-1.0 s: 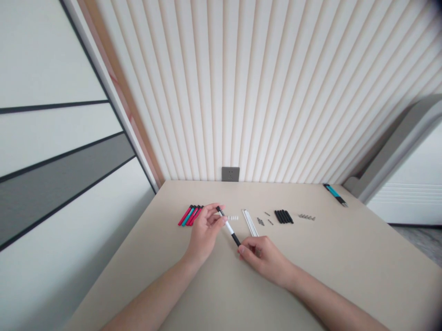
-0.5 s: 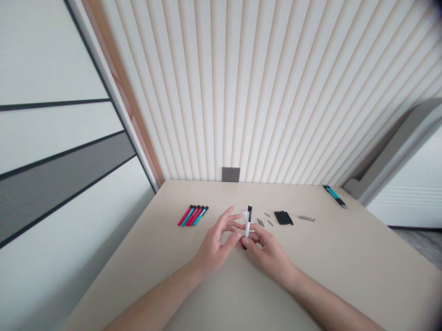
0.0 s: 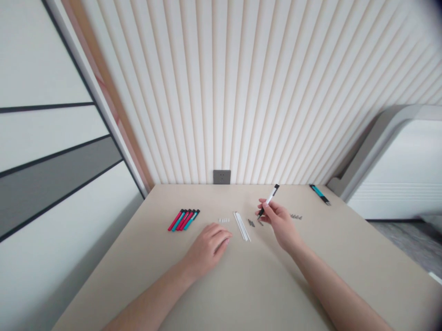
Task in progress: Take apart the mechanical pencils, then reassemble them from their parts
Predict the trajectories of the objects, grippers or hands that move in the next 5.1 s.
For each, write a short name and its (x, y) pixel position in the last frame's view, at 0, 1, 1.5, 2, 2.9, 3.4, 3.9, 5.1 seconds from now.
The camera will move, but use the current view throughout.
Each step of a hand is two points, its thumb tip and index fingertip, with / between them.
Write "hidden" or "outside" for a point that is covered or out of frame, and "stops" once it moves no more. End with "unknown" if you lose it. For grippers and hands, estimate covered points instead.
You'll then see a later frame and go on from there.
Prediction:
white pencil with black grip: (269, 200) (308, 191) (321, 191) (308, 192) (310, 192) (315, 192) stops
left hand: (228, 241)/(233, 240) (229, 245)/(234, 249) (229, 246)/(234, 249) (229, 246)/(235, 250) (229, 247)/(234, 250) (231, 248)/(235, 251) stops
right hand: (264, 204)/(260, 202) (307, 189)/(302, 189) (318, 187)/(319, 191) (315, 195)/(312, 194) (318, 201)/(315, 203) (323, 204)/(321, 203) (325, 204)/(324, 205) (327, 204)/(326, 207)

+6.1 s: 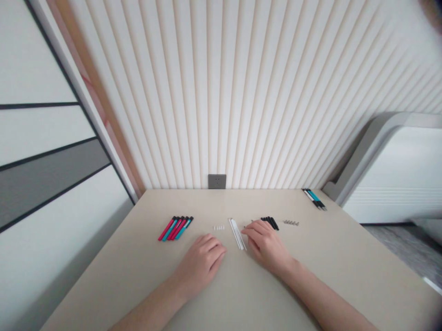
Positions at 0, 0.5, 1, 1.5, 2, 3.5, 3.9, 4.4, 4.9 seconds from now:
teal pencil barrel: (184, 228) (187, 226) (191, 225) (192, 228) (221, 236) (208, 226) (223, 241) (228, 247) (228, 247)
small white plastic insert: (224, 227) (224, 227) (224, 227) (224, 227) hidden hidden (241, 229) (241, 245) (241, 244)
left hand: (223, 253)/(227, 257) (196, 229)/(199, 225) (188, 230)/(189, 227) (191, 231)/(192, 228) (218, 241)/(223, 240) (205, 230)/(207, 229) (218, 246)/(221, 245) (222, 251)/(224, 250) (223, 253)/(225, 252)
right hand: (251, 238)/(241, 237) (258, 231)/(249, 228) (277, 214)/(271, 212) (257, 230)/(250, 229) (240, 247)/(233, 235) (227, 227)/(224, 229) (249, 237)/(239, 231) (245, 245)/(238, 242) (244, 249)/(236, 244)

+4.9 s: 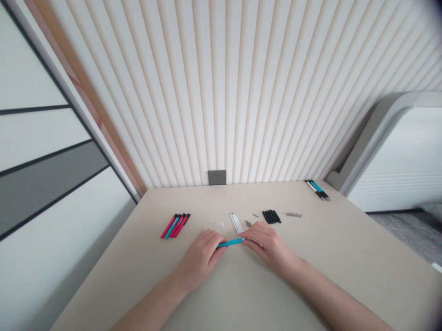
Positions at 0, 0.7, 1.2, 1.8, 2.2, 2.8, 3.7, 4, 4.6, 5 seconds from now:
teal pencil barrel: (230, 243) (228, 240) (224, 233) (225, 237) (225, 237) (225, 238) (224, 240) (224, 240) (230, 234) (231, 234)
left hand: (225, 248)/(227, 247) (225, 246)/(228, 244) (220, 240)/(224, 235) (221, 242)/(225, 240) (221, 242)/(224, 240) (221, 243)/(225, 241) (220, 242)/(222, 240) (219, 243)/(221, 242) (221, 242)/(222, 234) (219, 240)/(221, 235)
right hand: (245, 243)/(238, 239) (247, 241)/(241, 233) (260, 219)/(257, 218) (266, 216)/(264, 216) (246, 235)/(243, 233) (255, 232)/(251, 236) (258, 227)/(256, 233) (248, 230)/(243, 222) (244, 234)/(240, 236) (246, 232)/(241, 234)

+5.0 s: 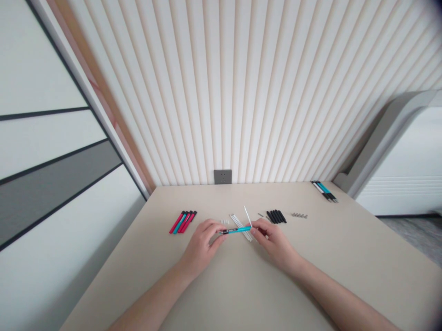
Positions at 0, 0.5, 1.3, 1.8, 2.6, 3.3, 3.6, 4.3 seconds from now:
teal pencil barrel: (236, 231) (237, 229) (232, 226) (233, 226) (232, 226) (232, 228) (229, 223) (226, 220)
thin white refill tube: (249, 219) (250, 218) (263, 219) (264, 218) (250, 227) (248, 228) (248, 223) (246, 217)
left hand: (225, 236)/(226, 232) (225, 236)/(226, 232) (219, 229)/(222, 227) (220, 229)/(223, 229) (217, 228)/(222, 226) (218, 230)/(223, 228) (216, 226)/(219, 226) (214, 223)/(217, 222)
right hand: (251, 229)/(246, 231) (252, 228)/(247, 231) (260, 220)/(259, 220) (261, 219)/(259, 220) (254, 226)/(252, 222) (252, 229)/(251, 219) (253, 227)/(252, 218) (266, 214)/(263, 215)

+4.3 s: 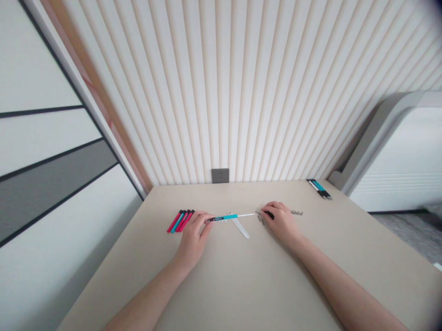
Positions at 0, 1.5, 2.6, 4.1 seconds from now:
small metal spring: (260, 219) (254, 214) (250, 220) (252, 220)
right hand: (263, 212)/(260, 213) (259, 215)/(252, 212) (255, 221)/(251, 216) (271, 205)/(266, 203)

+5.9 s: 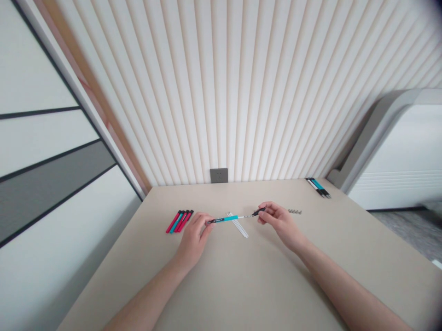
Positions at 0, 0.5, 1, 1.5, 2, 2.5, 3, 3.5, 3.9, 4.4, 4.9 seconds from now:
black pencil grip: (259, 211) (259, 212) (249, 222) (247, 219) (247, 220) (248, 221) (248, 223) (247, 223) (244, 227) (245, 223) (245, 218)
right hand: (261, 212)/(259, 209) (261, 212)/(261, 208) (250, 228)/(251, 223) (253, 223)/(249, 215) (252, 224)/(250, 218) (252, 225)/(251, 223) (253, 223)/(253, 230) (252, 224)/(251, 227) (250, 231)/(248, 233) (253, 224)/(248, 224) (290, 209)/(290, 209)

